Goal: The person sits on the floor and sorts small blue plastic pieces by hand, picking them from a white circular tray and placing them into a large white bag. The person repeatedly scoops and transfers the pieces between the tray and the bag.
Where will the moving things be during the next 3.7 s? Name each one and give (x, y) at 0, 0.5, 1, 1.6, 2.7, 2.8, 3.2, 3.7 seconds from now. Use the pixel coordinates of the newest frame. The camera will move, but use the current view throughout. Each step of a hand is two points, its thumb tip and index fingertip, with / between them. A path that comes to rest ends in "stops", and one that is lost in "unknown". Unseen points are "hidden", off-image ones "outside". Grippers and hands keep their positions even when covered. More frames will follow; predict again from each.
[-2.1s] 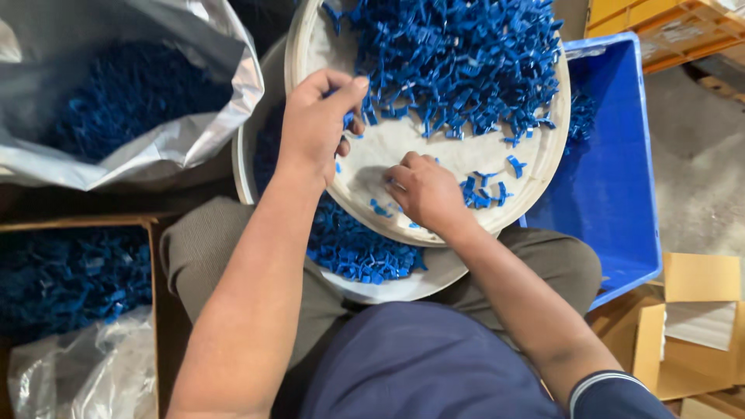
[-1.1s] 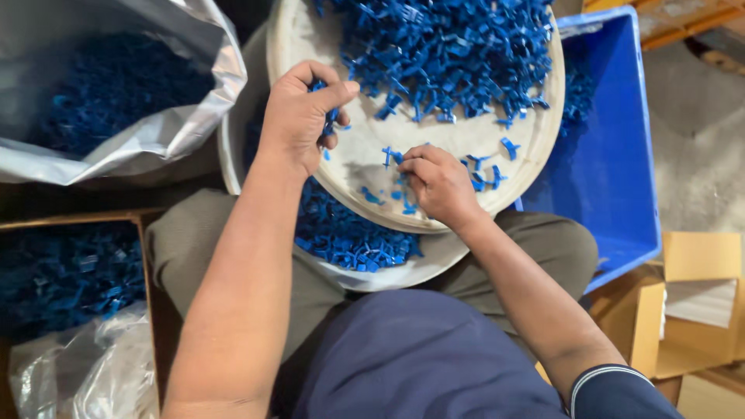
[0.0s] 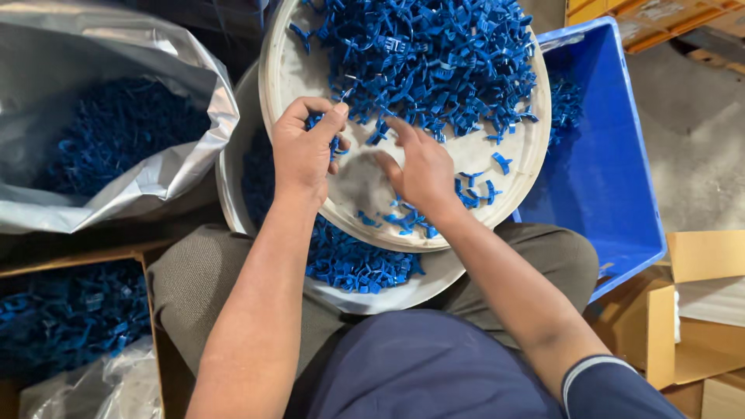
handful of blue plastic pieces: (326, 134) (334, 135) (362, 177) (378, 189) (362, 180) (359, 184) (340, 149) (329, 135)
small cluster of blue plastic pieces: hidden hidden hidden hidden (455, 187) (455, 187) (455, 187) (400, 194)
left hand: (343, 110)/(335, 114) (363, 126)/(354, 136) (386, 156)/(380, 162) (380, 202)/(372, 196) (385, 161)/(377, 171) (386, 168)/(380, 176) (351, 126)/(349, 118) (342, 98)/(333, 100)
right hand: (379, 158)/(391, 125) (389, 189)/(385, 178) (407, 193)/(400, 177) (397, 180)/(396, 178) (389, 185)/(390, 176) (384, 191)/(387, 182) (442, 155)/(444, 152) (388, 213)/(388, 178)

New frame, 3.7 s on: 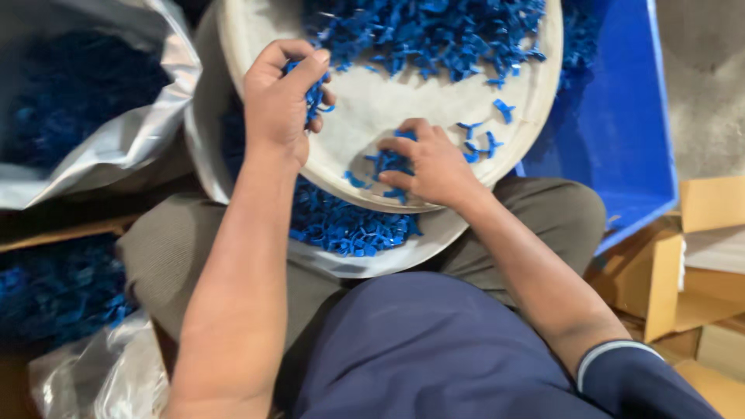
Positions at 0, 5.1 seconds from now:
left hand: (323, 53)/(314, 56) (339, 90)/(324, 77)
right hand: (384, 182)/(382, 145) (436, 136)/(427, 121)

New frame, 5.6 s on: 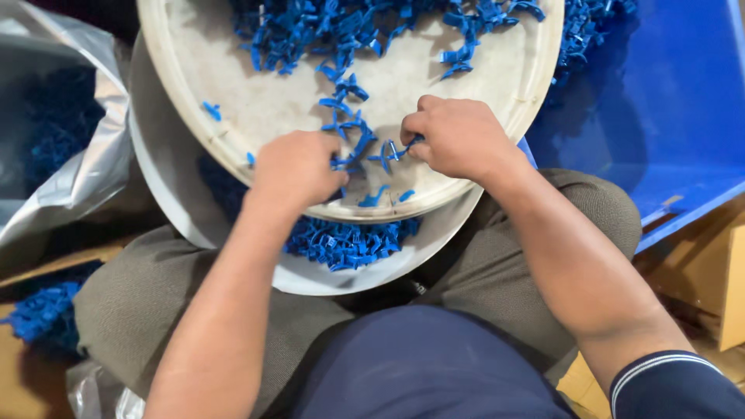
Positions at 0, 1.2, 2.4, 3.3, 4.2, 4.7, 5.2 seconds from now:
handful of blue plastic pieces: hidden hidden (315, 162) (292, 147) (299, 148) stops
left hand: (347, 180)/(342, 156) (326, 111)/(320, 116) (302, 116)/(319, 130) (301, 108)/(299, 111) (328, 144)/(320, 143) (306, 97)/(315, 107) (295, 90)/(309, 109)
right hand: (416, 149)/(409, 142) (377, 165)/(386, 159) (350, 147)/(345, 129) (371, 141)/(367, 116) (383, 134)/(385, 125) (372, 131)/(375, 122) (367, 135)/(370, 123)

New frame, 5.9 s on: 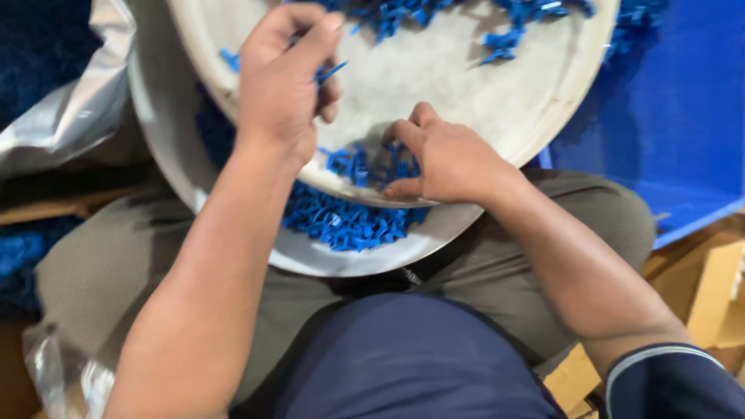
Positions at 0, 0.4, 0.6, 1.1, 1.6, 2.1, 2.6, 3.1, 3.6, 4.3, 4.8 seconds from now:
handful of blue plastic pieces: (326, 72) (328, 69) (320, 71) hidden hidden hidden (311, 57) (343, 66) (363, 94) (389, 101) (352, 73)
small cluster of blue plastic pieces: (375, 165) (336, 161) (350, 154) (361, 197) hidden hidden hidden hidden hidden hidden hidden
left hand: (332, 24)/(325, 33) (337, 24)/(333, 45) (328, 26)/(323, 48) (320, 35)/(322, 50) (331, 34)/(331, 48) (318, 42)/(319, 60) (336, 31)/(332, 35) (370, 41)/(364, 47) (403, 92)/(396, 93) (404, 98)/(408, 72) (342, 41)/(361, 25)
right hand: (389, 192)/(392, 133) (332, 194)/(327, 128) (352, 174)/(341, 130) (385, 213)/(364, 175) (402, 175)/(387, 146) (392, 186)/(380, 176) (486, 60)/outside (492, 87)/(488, 72) (443, 137)/(446, 99) (414, 119)/(423, 110) (414, 107)/(419, 71)

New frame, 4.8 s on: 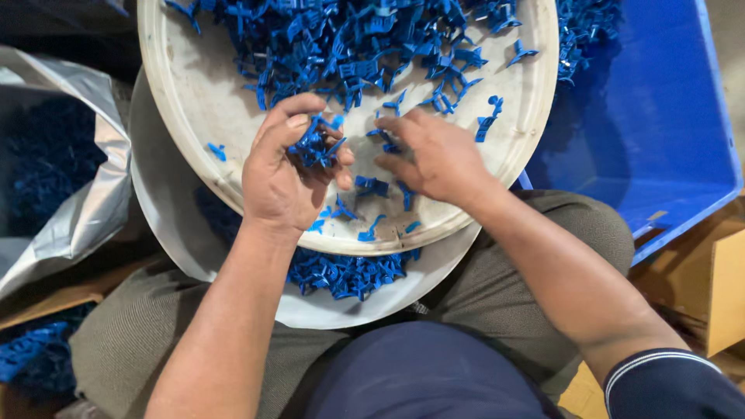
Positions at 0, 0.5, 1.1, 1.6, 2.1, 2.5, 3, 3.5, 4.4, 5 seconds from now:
handful of blue plastic pieces: (314, 145) (328, 147) (366, 177) (357, 175) (326, 156) (353, 177) (370, 188) (329, 169) (339, 169) (320, 155)
left hand: (300, 122)/(315, 104) (362, 149)/(353, 134) (393, 178)/(377, 178) (385, 177)/(373, 182) (344, 134)/(337, 128) (383, 167)/(381, 161) (383, 192)/(381, 182) (340, 157)/(342, 143) (359, 161)/(354, 160) (347, 147)/(332, 150)
right hand: (382, 157)/(382, 124) (397, 158)/(389, 142) (384, 156)/(386, 143) (406, 189)/(393, 165) (475, 131)/(498, 117) (378, 192)/(376, 165) (385, 192)/(373, 151) (468, 116)/(457, 99) (393, 192)/(397, 180) (450, 123)/(444, 110)

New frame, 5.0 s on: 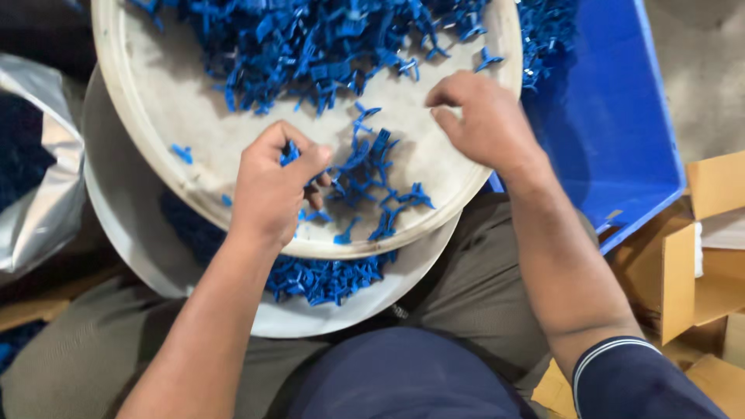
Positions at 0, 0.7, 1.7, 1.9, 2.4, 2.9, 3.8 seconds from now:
handful of blue plastic pieces: (296, 161) (299, 166) (305, 160) (322, 166) (263, 156) (267, 180) (262, 166)
left hand: (323, 151)/(309, 155) (327, 150)/(323, 160) (335, 151)/(333, 151) (351, 158)/(353, 159) (295, 142)/(284, 112) (278, 150)/(274, 142) (272, 124)/(271, 127)
right hand: (428, 122)/(422, 108) (383, 145)/(398, 119) (365, 165)/(374, 154) (353, 184)/(363, 171) (346, 189)/(350, 166) (341, 183)/(346, 170) (410, 135)/(412, 128)

